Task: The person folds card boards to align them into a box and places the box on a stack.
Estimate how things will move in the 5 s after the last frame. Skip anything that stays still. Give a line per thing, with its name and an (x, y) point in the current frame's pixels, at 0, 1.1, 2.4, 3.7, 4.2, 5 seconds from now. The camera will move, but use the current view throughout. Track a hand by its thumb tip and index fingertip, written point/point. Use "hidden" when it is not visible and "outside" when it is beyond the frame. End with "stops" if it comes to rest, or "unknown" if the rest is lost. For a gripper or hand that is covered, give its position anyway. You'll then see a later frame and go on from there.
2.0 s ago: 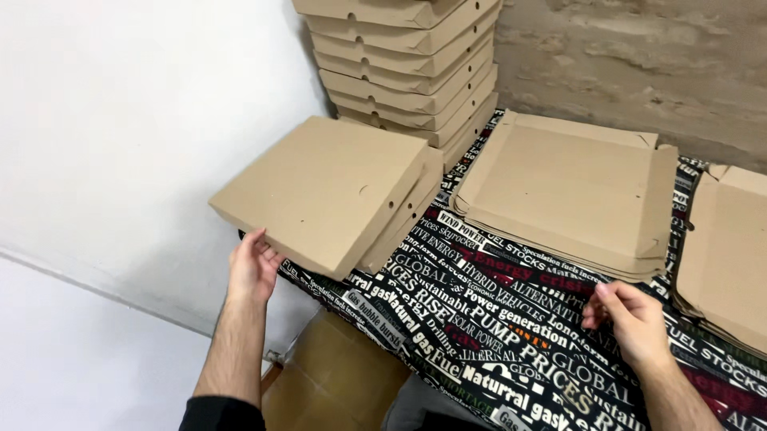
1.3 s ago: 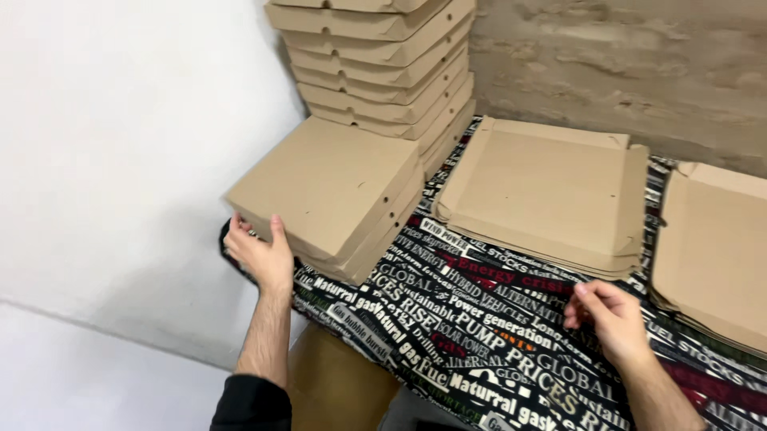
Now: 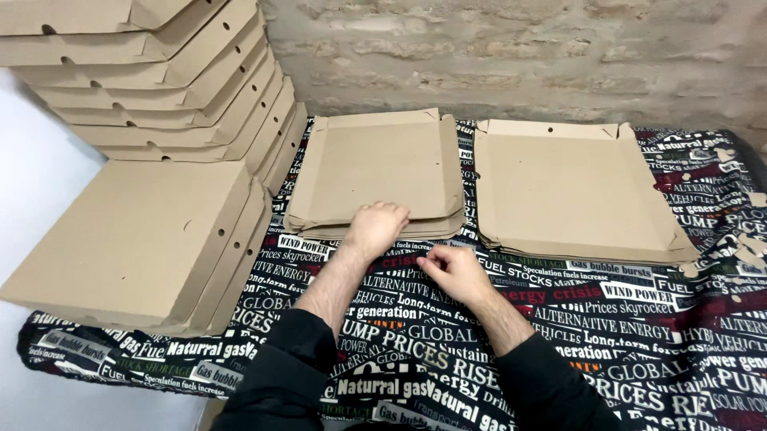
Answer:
cardboard pizza box base: (374, 170) (438, 197) (486, 186) (438, 213) (445, 237) (465, 191)
left hand: (408, 222)/(405, 218) (433, 278)/(414, 245) (390, 228)/(387, 229) (352, 208)/(359, 207) (357, 210)/(362, 213) (345, 209)/(361, 200)
right hand: (422, 262)/(428, 268) (491, 221)/(486, 228) (590, 212)/(543, 196) (581, 205)/(535, 201) (524, 218)/(515, 214) (534, 208)/(536, 209)

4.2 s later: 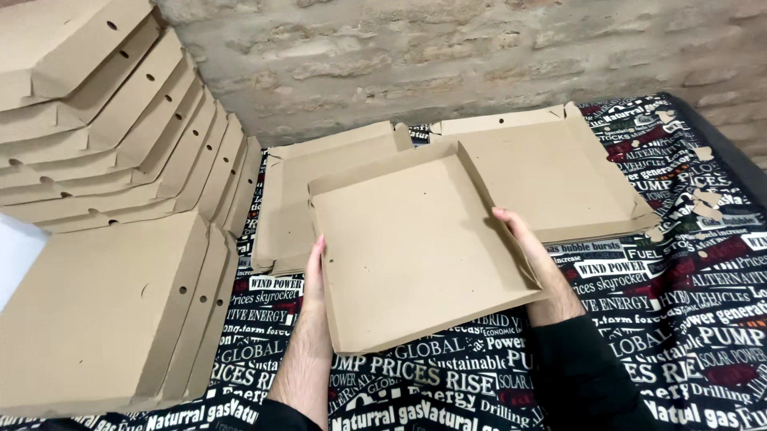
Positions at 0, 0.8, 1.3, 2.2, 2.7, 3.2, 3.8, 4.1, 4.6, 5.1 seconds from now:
cardboard pizza box base: (419, 245) (430, 195) (394, 214) (355, 225) (343, 233) (354, 230) (355, 231) (354, 231) (308, 238) (308, 238)
cardboard pizza box lid with holes: (549, 174) (549, 174) (549, 174) (549, 174) (549, 174) (549, 174) (547, 175) (543, 172) (562, 176) (593, 171)
left hand: (325, 235)/(334, 236) (313, 236)/(329, 223) (298, 227)/(292, 228) (310, 245)/(284, 235) (400, 288)/(404, 275) (401, 286)/(404, 269) (400, 285)/(403, 271) (400, 282)/(402, 269) (444, 241)/(444, 226) (479, 211)/(483, 204)
right hand: (493, 213)/(485, 209) (502, 200)/(504, 200) (479, 212)/(481, 198) (450, 234)/(462, 236) (430, 279)/(431, 267) (501, 248)/(501, 239) (504, 249)/(506, 237) (511, 233)/(507, 227) (517, 202)/(519, 202) (509, 205)/(513, 205)

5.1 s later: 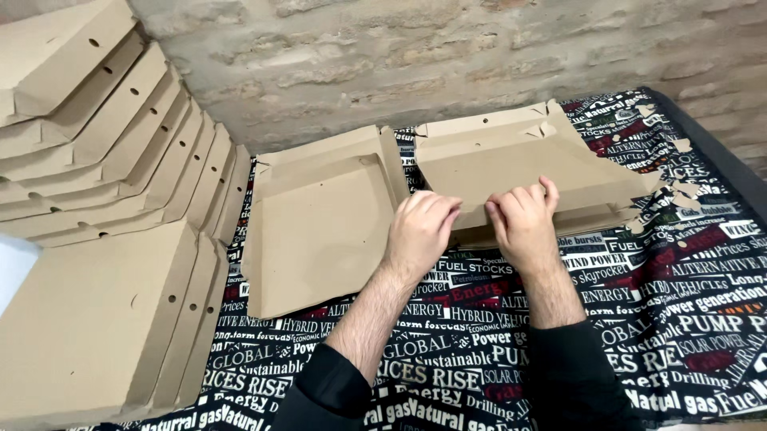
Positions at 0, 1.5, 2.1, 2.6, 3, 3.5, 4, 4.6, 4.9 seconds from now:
cardboard pizza box lid with holes: (521, 171) (420, 204) (446, 173) (444, 173) (444, 168) (435, 173) (428, 187) (442, 178) (442, 178)
left hand: (457, 211)/(460, 204) (321, 256)/(316, 249) (409, 264)/(403, 254) (398, 256)/(390, 248) (393, 252)/(390, 249) (362, 247)/(354, 243) (355, 243)/(350, 222) (408, 265)/(407, 261) (404, 261)/(402, 258)
right hand: (488, 204)/(491, 204) (530, 180)/(507, 191) (502, 202)/(508, 212) (497, 202)/(501, 204) (492, 205)/(497, 200) (584, 186)/(519, 165) (517, 186)/(499, 189) (507, 197)/(497, 193) (506, 198)/(495, 195)

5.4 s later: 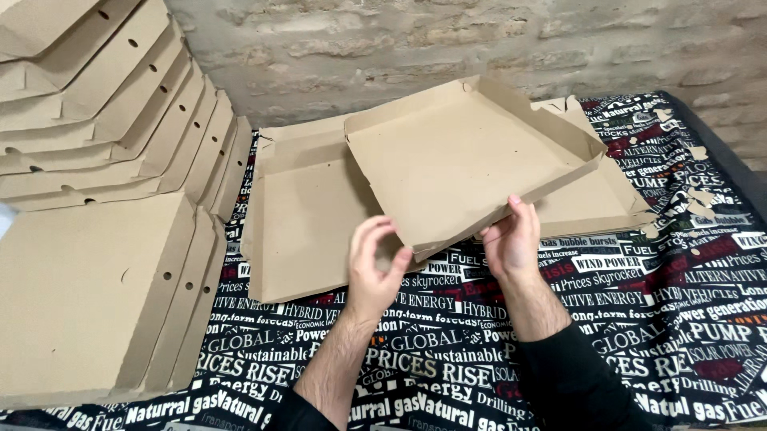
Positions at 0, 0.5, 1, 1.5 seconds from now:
cardboard pizza box lid with holes: (467, 164) (437, 158) (451, 189) (446, 196)
left hand: (408, 246)/(393, 229) (360, 226)/(340, 214) (341, 229)/(335, 213) (340, 226)/(336, 213)
right hand: (513, 202)/(512, 196) (518, 192)/(494, 172) (561, 188)/(534, 192) (547, 194)/(529, 201)

